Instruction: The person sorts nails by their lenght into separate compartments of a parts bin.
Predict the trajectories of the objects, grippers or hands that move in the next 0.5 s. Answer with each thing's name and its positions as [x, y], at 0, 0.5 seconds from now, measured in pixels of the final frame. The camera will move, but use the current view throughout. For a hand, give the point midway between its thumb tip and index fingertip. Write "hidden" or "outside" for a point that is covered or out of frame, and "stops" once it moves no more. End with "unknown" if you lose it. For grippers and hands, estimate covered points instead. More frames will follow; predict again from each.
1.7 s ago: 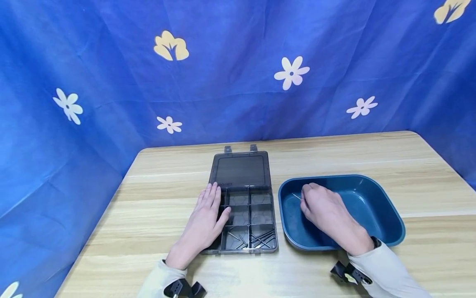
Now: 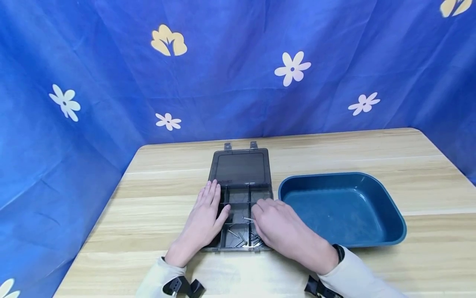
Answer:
silver nail: [249, 219] [235, 236]
right hand: [244, 220] [230, 232]

